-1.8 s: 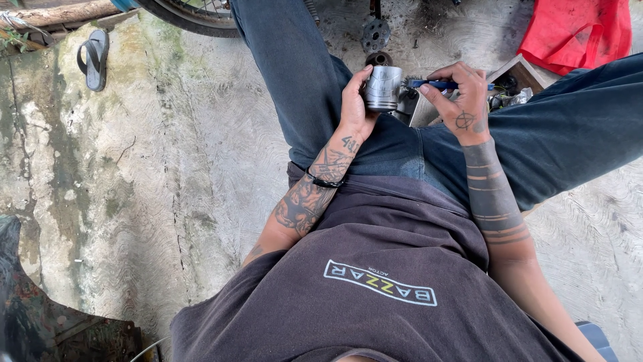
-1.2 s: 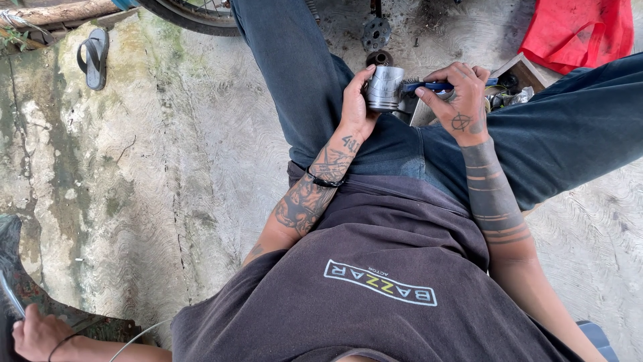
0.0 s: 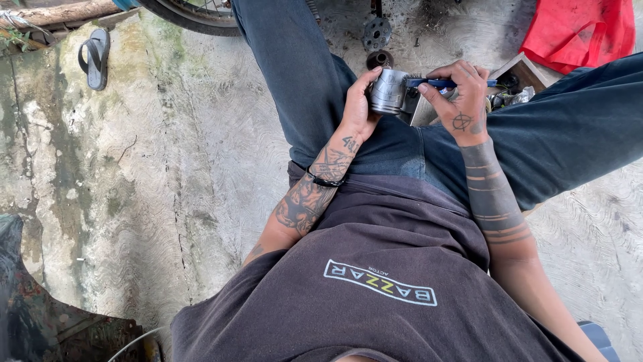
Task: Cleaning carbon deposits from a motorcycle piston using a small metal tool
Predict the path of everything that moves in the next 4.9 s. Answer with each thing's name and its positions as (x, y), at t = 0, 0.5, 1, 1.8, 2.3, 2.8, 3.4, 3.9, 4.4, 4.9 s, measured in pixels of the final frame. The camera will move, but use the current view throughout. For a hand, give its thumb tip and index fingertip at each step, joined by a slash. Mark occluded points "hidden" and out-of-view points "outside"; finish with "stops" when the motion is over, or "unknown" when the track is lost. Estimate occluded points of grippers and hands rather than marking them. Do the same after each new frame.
small blue-handled wire brush: (432, 83) (432, 83) (435, 82) (419, 87) (417, 84) (426, 90) (414, 91) (418, 86) (429, 88) (419, 89)
right hand: (417, 85)/(429, 82) (418, 85)/(428, 83) (425, 82)/(430, 80) (413, 83)/(415, 87) (411, 80)/(410, 85) (420, 85)/(420, 93) (406, 90)/(408, 93) (411, 82)/(412, 87) (423, 82)/(421, 91) (410, 86)/(413, 89)

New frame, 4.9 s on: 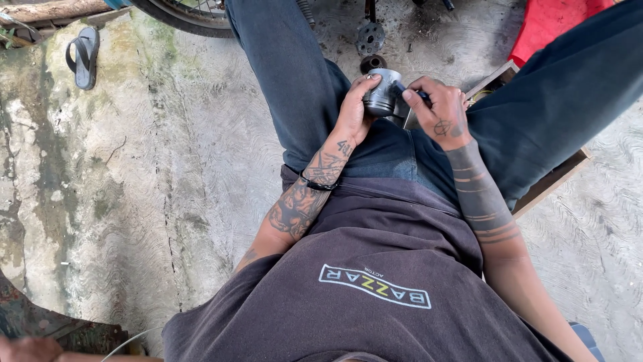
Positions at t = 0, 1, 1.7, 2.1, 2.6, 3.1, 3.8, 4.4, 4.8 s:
right hand: (404, 90)/(408, 94) (403, 97)/(405, 100) (412, 81)/(415, 87) (413, 77)/(415, 86) (416, 83)/(416, 91) (417, 82)/(417, 90) (400, 96)/(404, 96) (412, 85)/(414, 90) (407, 87)/(408, 92)

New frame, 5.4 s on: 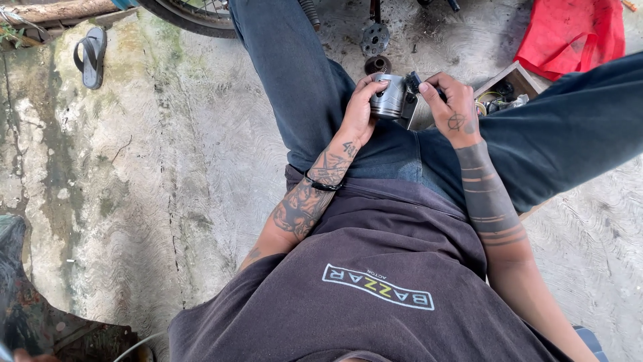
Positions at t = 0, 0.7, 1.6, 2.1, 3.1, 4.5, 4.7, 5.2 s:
small blue-handled wire brush: (427, 87) (415, 97) (419, 93) (424, 88) (428, 89) (417, 95) (425, 85) (415, 84)
right hand: (423, 81)/(421, 91) (408, 93)/(411, 99) (412, 88)/(415, 94) (421, 83)/(422, 92) (424, 85)/(422, 95) (410, 88)/(411, 95) (423, 79)/(419, 90) (412, 79)/(410, 88)

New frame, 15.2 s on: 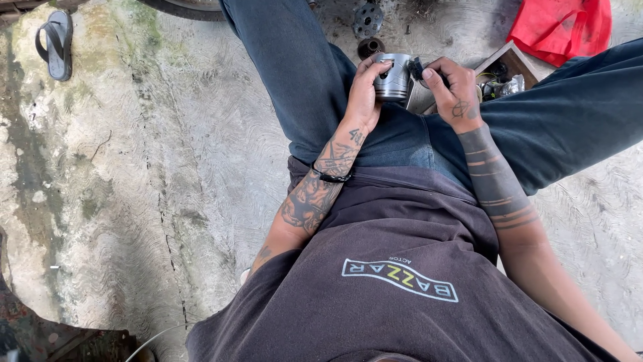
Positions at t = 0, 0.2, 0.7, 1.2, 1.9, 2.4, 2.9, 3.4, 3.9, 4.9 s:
small blue-handled wire brush: (429, 73) (432, 70) (433, 71) (442, 71) (444, 68) (446, 76) (450, 82) (431, 72) (435, 66) (431, 70)
left hand: (388, 63)/(383, 55) (388, 63)/(384, 54) (391, 60)/(384, 54) (394, 60)/(387, 54) (394, 59)/(388, 52) (392, 59)/(385, 53) (389, 60)/(383, 54) (391, 58)/(383, 55) (385, 64)/(369, 54) (373, 71)/(374, 68)
right hand: (424, 68)/(424, 78) (428, 64)/(429, 75) (434, 62)/(428, 73) (443, 63)/(435, 74) (446, 62)/(437, 70) (445, 73)/(437, 76) (458, 73)/(439, 81) (421, 69)/(420, 74) (426, 63)/(427, 59) (422, 69)/(420, 67)

